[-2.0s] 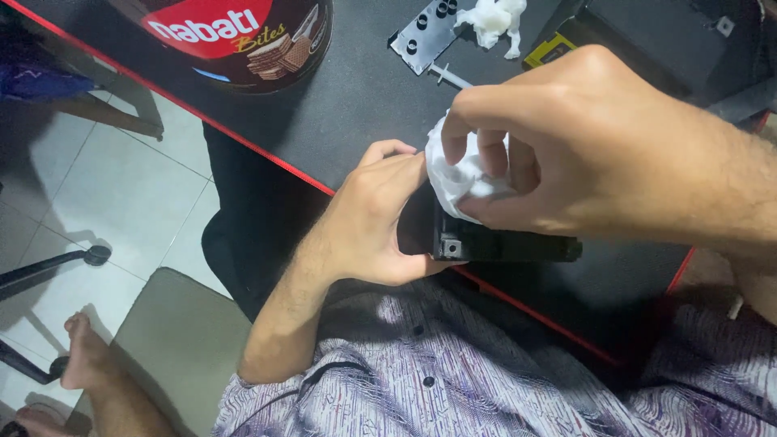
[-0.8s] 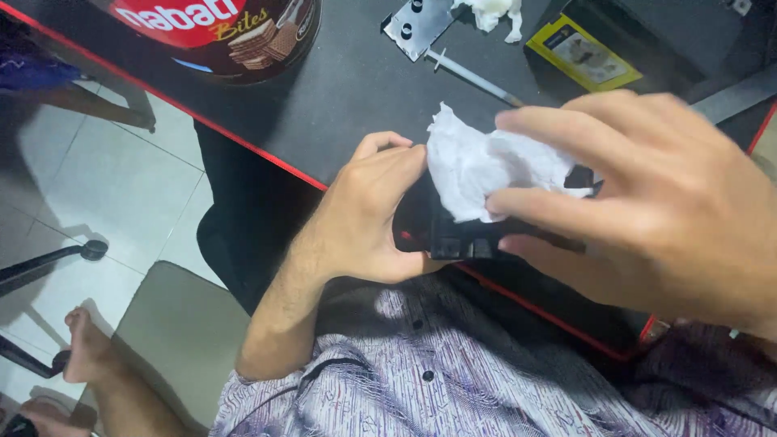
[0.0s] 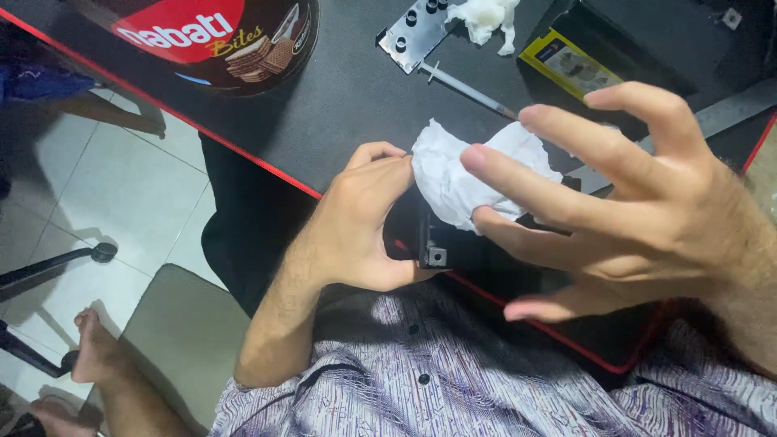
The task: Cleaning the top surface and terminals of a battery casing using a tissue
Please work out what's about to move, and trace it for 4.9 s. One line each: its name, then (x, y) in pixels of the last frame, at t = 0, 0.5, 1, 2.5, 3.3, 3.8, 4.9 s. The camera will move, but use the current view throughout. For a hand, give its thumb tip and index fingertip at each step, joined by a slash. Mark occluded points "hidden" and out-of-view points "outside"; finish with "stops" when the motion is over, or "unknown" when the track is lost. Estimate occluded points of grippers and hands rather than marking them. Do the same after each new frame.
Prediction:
black battery casing with six open ports: (486, 240) (479, 234) (476, 243) (491, 227) stops
large white tissue: (480, 174) (502, 181) (486, 184) (515, 175) (517, 175) (516, 179) (536, 178)
left hand: (447, 254)/(439, 189) (446, 260)/(441, 174) (443, 258)/(439, 177) (446, 254)/(451, 176) (446, 252)/(453, 177) (447, 252)/(453, 177) (449, 255)/(459, 178)
right hand: (505, 327)/(487, 213) (493, 256)/(509, 219) (494, 250)/(511, 225) (506, 287)/(537, 218) (536, 224)/(541, 218) (529, 246)/(543, 232) (555, 244)/(566, 226)

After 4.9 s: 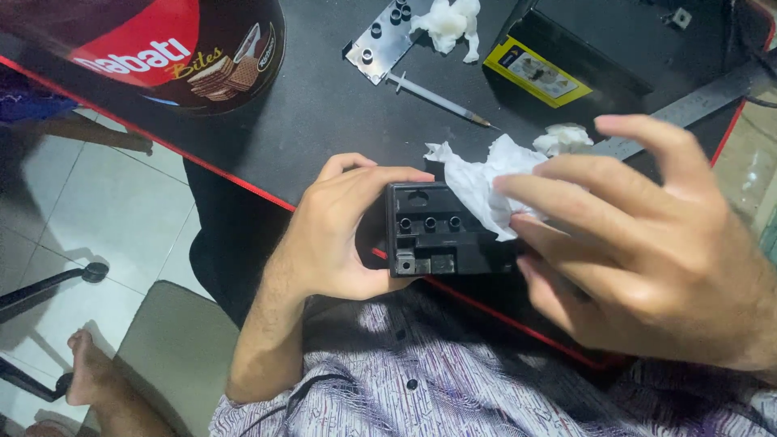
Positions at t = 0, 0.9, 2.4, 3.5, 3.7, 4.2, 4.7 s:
black battery casing with six open ports: (460, 228) (461, 227) (461, 229) (459, 231) (452, 227) (418, 227) (456, 220)
large white tissue: (495, 182) (507, 180) (513, 176) (544, 203) (498, 176) (518, 162) (514, 171)
left hand: (421, 261)/(426, 185) (420, 258)/(425, 182) (422, 258)/(422, 184) (420, 258)/(423, 187) (425, 255)/(417, 183) (426, 257)/(410, 179) (423, 253)/(412, 178)
right hand: (518, 246)/(526, 228) (536, 222)/(535, 219) (542, 218)/(557, 211) (572, 246)/(569, 233) (505, 243)/(476, 214) (457, 310)/(437, 238) (502, 257)/(494, 220)

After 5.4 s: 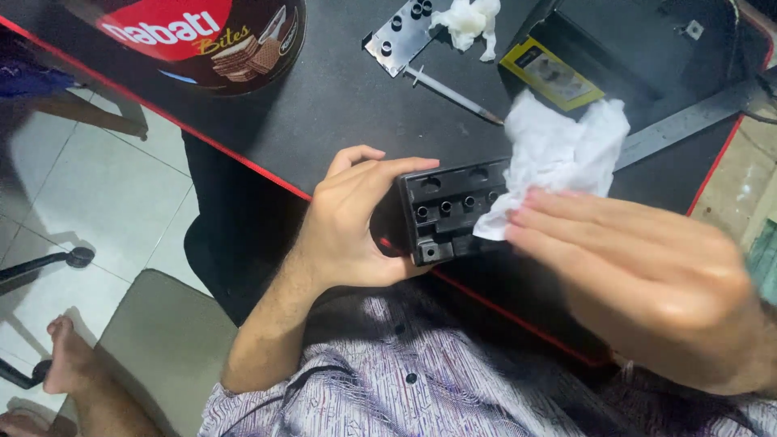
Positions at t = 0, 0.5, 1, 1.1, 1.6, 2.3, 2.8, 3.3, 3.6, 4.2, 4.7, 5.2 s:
black battery casing with six open ports: (469, 211) (469, 204) (442, 195) (424, 189) (420, 185) (417, 186) (416, 188) (424, 181) (420, 185) stops
large white tissue: (556, 158) (534, 159) (523, 156) (503, 154) (493, 163) (489, 159) (489, 167) (657, 119) (493, 198) (487, 172) (486, 165) (492, 168)
left hand: (440, 246)/(429, 168) (444, 240)/(428, 164) (429, 234)/(411, 158) (411, 229)/(390, 147) (404, 230)/(383, 143) (406, 229)/(382, 145) (401, 234)/(381, 149) (403, 231)/(383, 142) (402, 232)/(382, 144) stops
right hand: (558, 263)/(514, 237) (528, 220)/(506, 206) (550, 202)/(537, 196) (513, 224)/(506, 214) (530, 198)/(500, 190) (537, 167)/(499, 185) (506, 186)/(507, 192) outside (540, 228)/(522, 216) (515, 191)/(492, 192) (508, 200)/(515, 194) (514, 197)/(506, 192)

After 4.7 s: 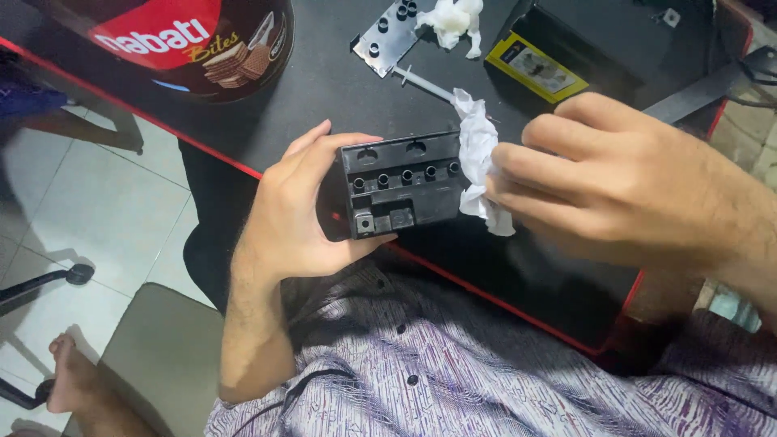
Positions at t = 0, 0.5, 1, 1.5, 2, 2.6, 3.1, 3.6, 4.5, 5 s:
black battery casing with six open ports: (413, 183) (412, 182) (413, 182) (413, 184) (414, 184) (416, 184) (419, 183) (413, 168) stops
large white tissue: (480, 160) (486, 163) (478, 161) (484, 160) (489, 161) (506, 164) (604, 111) (514, 176) (505, 167) (476, 201)
left hand: (397, 230)/(373, 147) (396, 230)/(372, 147) (400, 230)/(376, 147) (399, 232)/(375, 147) (400, 230)/(376, 146) (402, 229)/(376, 146) (405, 226)/(380, 143) (397, 217)/(362, 105) (425, 214)/(358, 125) (425, 214)/(348, 133)
right hand: (503, 193)/(510, 187) (509, 190)/(500, 185) (518, 180)/(524, 177) (490, 229)/(506, 214) (490, 190)/(533, 215) (529, 166)/(545, 154) (658, 115)/(686, 71) (503, 193)/(492, 180) (496, 179)/(486, 171) (487, 202)/(475, 195)

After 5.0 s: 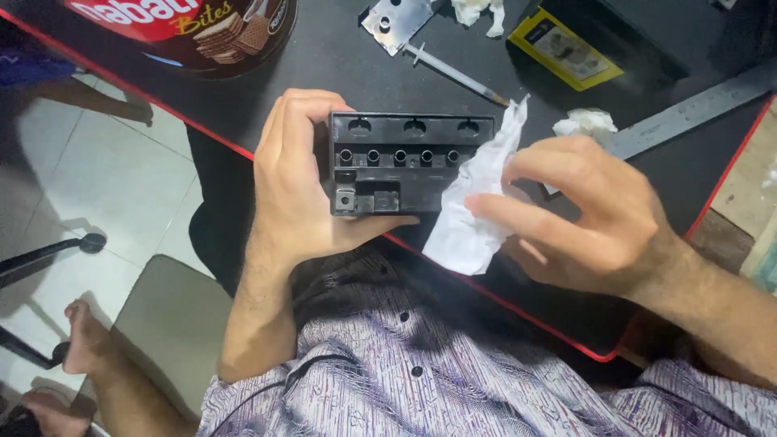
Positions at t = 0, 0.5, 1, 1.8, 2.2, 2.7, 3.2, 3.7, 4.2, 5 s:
black battery casing with six open ports: (410, 164) (407, 184) (407, 199) (409, 191) (403, 188) (402, 193) (402, 193) (402, 191) (408, 191) (402, 192)
large white tissue: (477, 200) (524, 256) (495, 211) (614, 144) (470, 241) (456, 214) (482, 203) (480, 208) (593, 193) (453, 199)
left hand: (421, 211)/(341, 119) (428, 227)/(335, 157) (405, 224)/(333, 180) (413, 230)/(332, 174) (412, 223)/(333, 176) (415, 232)/(333, 180) (408, 226)/(331, 180) (412, 224)/(330, 179) (413, 230)/(332, 177) (410, 225)/(329, 179)
right hand: (489, 201)/(476, 193) (529, 245)/(541, 268) (522, 215)/(499, 194) (623, 165)/(667, 128) (491, 237)/(482, 232) (458, 224)/(445, 215) (491, 220)/(455, 198) (462, 225)/(457, 208) (576, 212)/(617, 202) (460, 210)/(439, 190)

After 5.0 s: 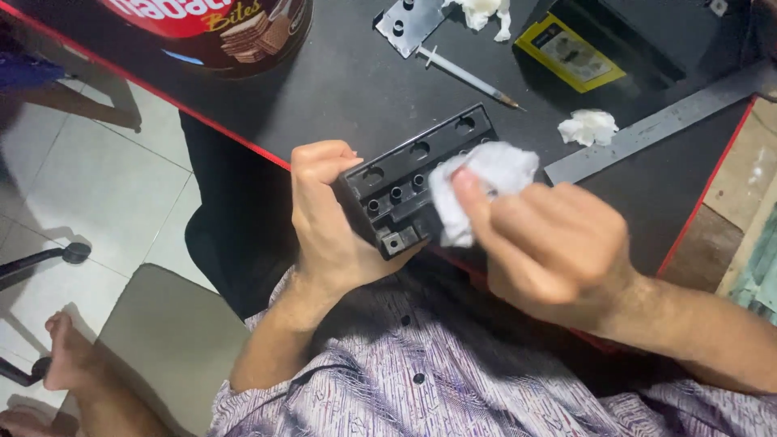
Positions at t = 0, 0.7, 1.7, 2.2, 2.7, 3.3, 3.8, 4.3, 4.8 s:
black battery casing with six open ports: (424, 182) (424, 187) (439, 145) (411, 188) (407, 155) (423, 162) (419, 166) (428, 162) (426, 168)
large white tissue: (478, 186) (488, 178) (376, 204) (452, 149) (384, 207) (455, 191) (458, 191) (462, 208) (550, 193)
left hand: (431, 214)/(353, 169) (428, 211)/(350, 175) (400, 198)/(348, 170) (423, 206)/(350, 173) (415, 194)/(349, 176) (395, 188)/(356, 159) (383, 181)/(355, 161) (397, 187)/(355, 162) (431, 207)/(353, 159)
right hand: (484, 196)/(464, 176) (489, 199)/(479, 173) (402, 213)/(365, 185) (474, 155)/(452, 135) (412, 237)/(375, 217) (458, 257)/(422, 237) (422, 216)/(410, 269) (433, 292)/(431, 286) (563, 249)/(588, 219)

